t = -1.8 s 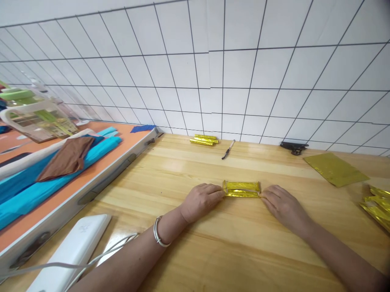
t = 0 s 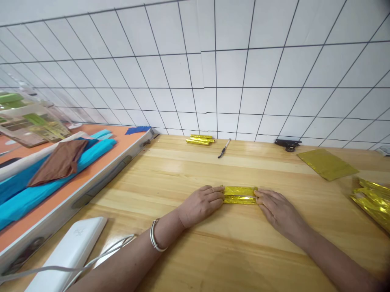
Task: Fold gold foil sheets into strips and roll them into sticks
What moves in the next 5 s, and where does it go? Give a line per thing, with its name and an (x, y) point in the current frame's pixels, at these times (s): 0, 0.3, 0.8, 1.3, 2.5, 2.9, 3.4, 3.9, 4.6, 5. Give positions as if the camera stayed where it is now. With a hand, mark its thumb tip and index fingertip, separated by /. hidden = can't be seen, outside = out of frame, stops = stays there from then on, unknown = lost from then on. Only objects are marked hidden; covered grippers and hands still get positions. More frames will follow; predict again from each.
left hand: (219, 203)/(224, 203) (220, 204)/(224, 205) (220, 203)/(228, 196) (220, 196)/(224, 196) (220, 188)/(221, 190) (220, 187)/(220, 188) (220, 187)/(222, 189) (221, 200)/(225, 200) (221, 199)/(224, 200) (222, 195)/(225, 196)
right hand: (263, 205)/(256, 200) (263, 204)/(255, 200) (263, 204)/(256, 200) (263, 198)/(260, 200) (262, 188)/(263, 193) (260, 186)/(260, 188) (262, 195)/(258, 190) (266, 208)/(257, 200) (265, 205)/(259, 205) (262, 197)/(261, 202)

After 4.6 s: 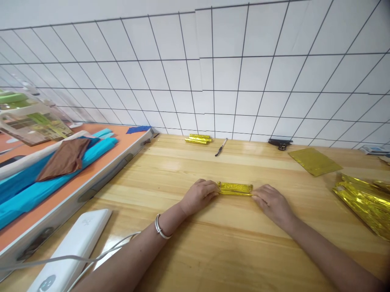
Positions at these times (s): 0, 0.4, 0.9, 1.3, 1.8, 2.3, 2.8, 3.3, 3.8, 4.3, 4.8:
folded gold foil strip: (235, 189) (235, 187) (234, 188) (234, 187) (235, 187) (235, 189) (236, 188) (241, 196) (240, 197) (240, 196) (244, 197)
left hand: (217, 192)/(220, 193) (218, 188)/(221, 189) (218, 183)/(219, 185) (218, 183)/(218, 184) (219, 184)/(217, 183) (219, 185)/(218, 186) (217, 188)/(223, 189) (228, 200)/(230, 202) (232, 215)/(235, 211) (251, 228)/(243, 202) (253, 235)/(250, 202)
right hand: (256, 197)/(251, 197) (254, 189)/(253, 194) (252, 186)/(257, 194) (251, 185)/(256, 190) (252, 187)/(253, 186) (254, 189)/(253, 188) (259, 193)/(252, 193) (262, 204)/(253, 200) (267, 210)/(252, 200) (264, 211)/(254, 200) (239, 218)/(235, 196)

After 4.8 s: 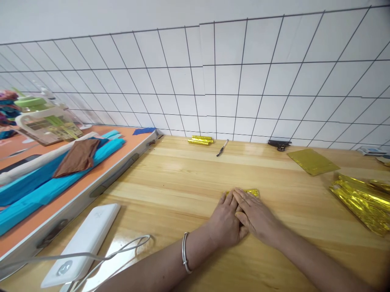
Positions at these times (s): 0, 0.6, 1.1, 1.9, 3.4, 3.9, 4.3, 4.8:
left hand: (251, 228)/(249, 198) (243, 229)/(237, 199) (242, 216)/(237, 193) (223, 211)/(227, 197) (223, 185)/(226, 184) (219, 192)/(225, 189) (220, 194)/(226, 193) (222, 194)/(226, 193)
right hand: (239, 213)/(235, 192) (248, 211)/(247, 193) (242, 204)/(239, 190) (262, 202)/(256, 190) (254, 191)/(249, 188) (259, 192)/(256, 185) (259, 205)/(253, 200) (257, 203)/(253, 200)

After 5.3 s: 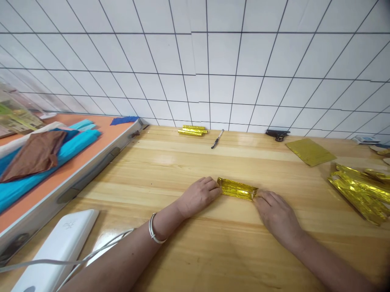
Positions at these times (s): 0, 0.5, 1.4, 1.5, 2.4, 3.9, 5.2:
left hand: (218, 194)/(222, 192) (219, 191)/(221, 190) (218, 186)/(218, 189) (218, 186)/(218, 188) (216, 186)/(217, 188) (239, 216)/(241, 195) (235, 219)/(240, 199)
right hand: (259, 204)/(254, 202) (257, 198)/(256, 200) (256, 193)/(256, 199) (256, 192)/(257, 198) (254, 189)/(259, 194) (255, 191)/(260, 193) (240, 215)/(238, 197)

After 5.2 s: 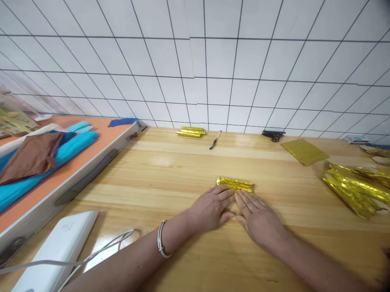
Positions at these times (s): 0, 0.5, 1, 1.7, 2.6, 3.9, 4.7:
folded gold foil strip: (235, 185) (234, 187) (235, 186) (234, 185) (235, 185) (233, 174) (233, 179)
left hand: (233, 217)/(238, 198) (221, 208)/(227, 194) (217, 208)/(224, 193) (220, 206)/(226, 193) (227, 209)/(227, 192) (231, 173)/(237, 174) (225, 187)/(234, 176)
right hand: (238, 213)/(236, 196) (252, 211)/(246, 197) (246, 205)/(241, 194) (240, 209)/(234, 194) (251, 211)/(245, 196) (251, 177)/(243, 172) (251, 187)/(245, 178)

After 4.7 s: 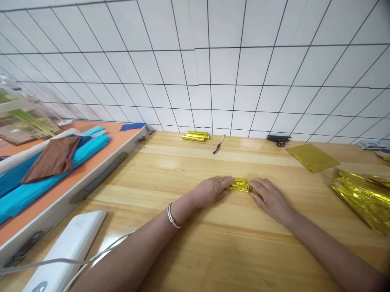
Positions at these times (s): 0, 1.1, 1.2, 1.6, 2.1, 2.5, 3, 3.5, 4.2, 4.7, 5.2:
left hand: (227, 192)/(236, 181) (219, 186)/(227, 185) (218, 186)/(225, 186) (215, 183)/(220, 180) (216, 182)/(218, 185) (217, 178)/(216, 181) (216, 184)/(218, 184) (217, 179)/(216, 182) (217, 180)/(216, 181) (217, 180)/(216, 180) (217, 180)/(221, 177)
right hand: (254, 193)/(248, 183) (254, 191)/(248, 189) (254, 191)/(248, 190) (252, 190)/(249, 189) (253, 189)/(249, 189) (252, 182)/(250, 182) (250, 189)/(248, 190) (250, 184)/(253, 188) (251, 185)/(253, 187) (251, 185)/(255, 189) (254, 185)/(252, 182)

